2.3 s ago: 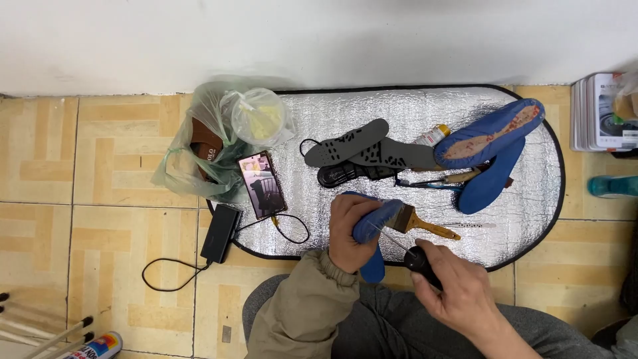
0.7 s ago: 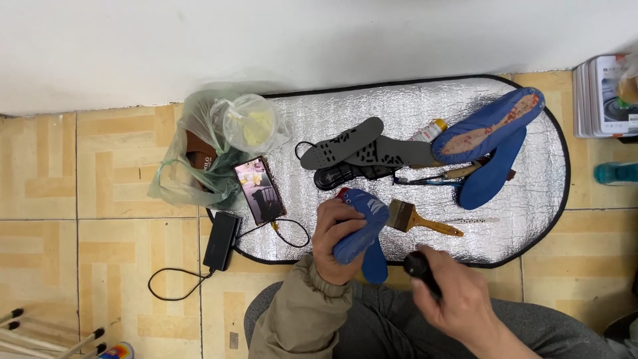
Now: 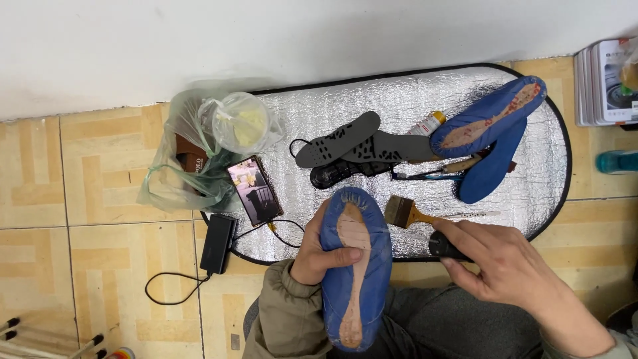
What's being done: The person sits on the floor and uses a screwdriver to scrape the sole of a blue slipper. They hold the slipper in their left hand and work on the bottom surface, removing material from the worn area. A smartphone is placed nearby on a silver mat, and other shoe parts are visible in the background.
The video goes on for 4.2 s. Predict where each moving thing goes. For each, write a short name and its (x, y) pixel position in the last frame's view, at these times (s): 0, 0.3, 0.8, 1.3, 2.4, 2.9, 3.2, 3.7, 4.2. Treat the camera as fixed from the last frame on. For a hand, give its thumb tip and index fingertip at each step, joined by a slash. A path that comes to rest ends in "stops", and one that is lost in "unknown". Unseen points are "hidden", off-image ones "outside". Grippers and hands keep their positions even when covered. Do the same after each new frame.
blue slipper with tan sole: (355, 267) (356, 264) (354, 245) (385, 271) (420, 313) (387, 317) (337, 308) (310, 260) (309, 256)
black-handled screwdriver: (439, 243) (432, 260) (429, 242) (421, 296) (449, 351) (413, 354) (371, 323) (336, 281) (333, 281)
left hand: (356, 256)/(354, 206) (361, 251)/(357, 204) (349, 231)/(343, 201) (371, 255)/(368, 223) (377, 306)/(394, 277) (343, 310)/(358, 271) (293, 305)/(317, 277) (268, 267)/(287, 238) (269, 268)/(286, 233)
right hand: (447, 257)/(436, 219) (450, 278)/(431, 240) (437, 262)/(435, 225) (423, 312)/(438, 280) outside/(470, 338) outside/(427, 340) (374, 338)/(385, 309) (338, 301)/(348, 269) (336, 298)/(343, 265)

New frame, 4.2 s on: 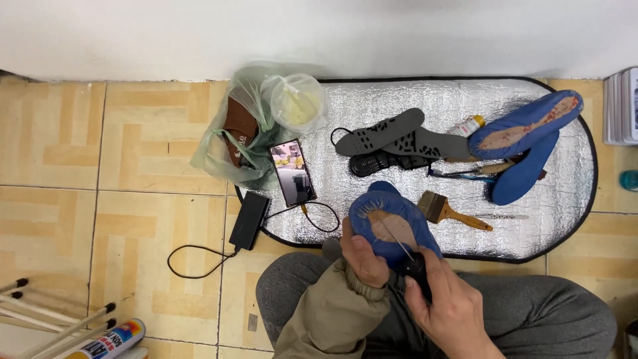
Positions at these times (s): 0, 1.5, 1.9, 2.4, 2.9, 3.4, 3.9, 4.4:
black-handled screwdriver: (413, 261) (418, 271) (415, 278) (422, 273) (428, 269) (429, 270) (428, 274) (427, 279)
left hand: (357, 240)/(368, 212) (354, 240)/(372, 220) (354, 241)/(374, 220) (354, 240)/(371, 216) (360, 242)/(378, 221) (358, 238)/(377, 219) (356, 236)/(372, 215) (351, 233)/(371, 213)
right hand: (413, 278)/(426, 246) (421, 284)/(433, 255) (416, 294)/(427, 264) (426, 287)/(439, 257) (431, 285)/(443, 257) (433, 286)/(446, 256) (431, 288)/(446, 260) (433, 293)/(446, 266)

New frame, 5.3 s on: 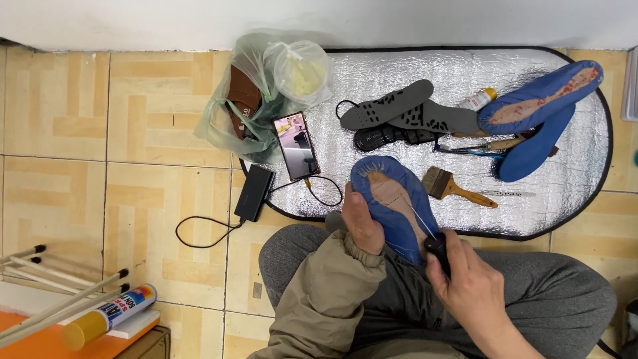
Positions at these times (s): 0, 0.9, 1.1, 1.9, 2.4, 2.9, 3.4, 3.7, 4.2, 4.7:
black-handled screwdriver: (434, 240) (429, 245) (431, 245) (432, 249) (431, 248) (429, 246) (421, 254) (424, 251) (433, 255) (434, 241)
right hand: (437, 254)/(450, 226) (435, 257)/(445, 231) (437, 260)/(445, 228) (438, 264)/(446, 233) (436, 263)/(444, 234) (435, 264)/(444, 236) (425, 272)/(435, 243) (427, 268)/(439, 240) (435, 272)/(445, 248) (434, 259)/(449, 230)

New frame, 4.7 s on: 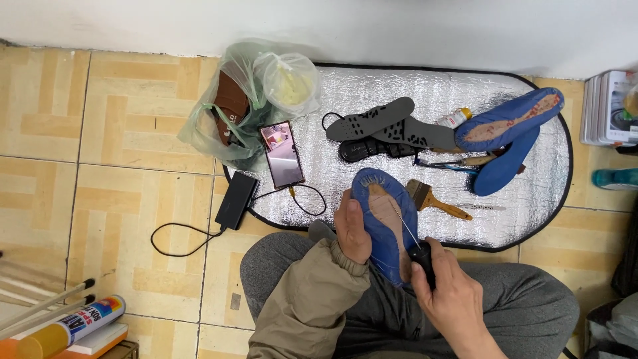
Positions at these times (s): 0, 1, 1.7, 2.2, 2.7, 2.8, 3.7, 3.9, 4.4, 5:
black-handled screwdriver: (419, 248) (407, 254) (406, 255) (408, 254) (414, 248) (409, 251) (417, 250) (412, 254) (411, 258) (418, 250)
right hand: (419, 266)/(433, 238) (409, 268)/(421, 242) (407, 270)/(420, 243) (410, 271)/(423, 243) (416, 263)/(429, 236) (410, 268)/(425, 239) (418, 264)/(434, 238) (415, 269)/(429, 242) (412, 272)/(428, 245) (420, 264)/(436, 239)

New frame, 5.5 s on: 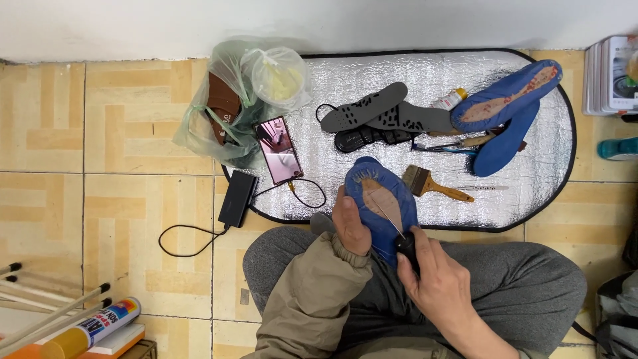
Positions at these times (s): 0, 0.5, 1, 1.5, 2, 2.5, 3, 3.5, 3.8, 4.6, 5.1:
black-handled screwdriver: (404, 239) (407, 233) (412, 232) (412, 237) (415, 235) (417, 237) (414, 242) (414, 241) (416, 239) stops
right hand: (405, 253)/(418, 225) (410, 245)/(423, 218) (414, 245)/(430, 217) (413, 252)/(426, 222) (417, 248)/(430, 222) (418, 251)/(430, 224) (417, 256)/(426, 228) (417, 253)/(427, 227) (418, 252)/(430, 226) (421, 251)/(439, 224) (420, 250)/(435, 224)

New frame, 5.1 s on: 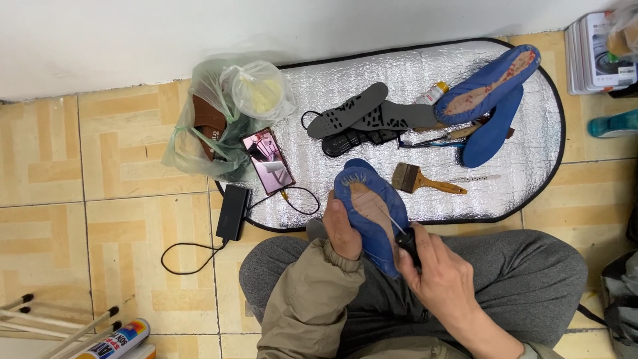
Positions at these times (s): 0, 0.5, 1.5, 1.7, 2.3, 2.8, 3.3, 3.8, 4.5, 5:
black-handled screwdriver: (404, 235) (395, 241) (391, 238) (402, 233) (407, 238) (407, 240) (405, 244) (404, 246) (411, 241) (406, 241)

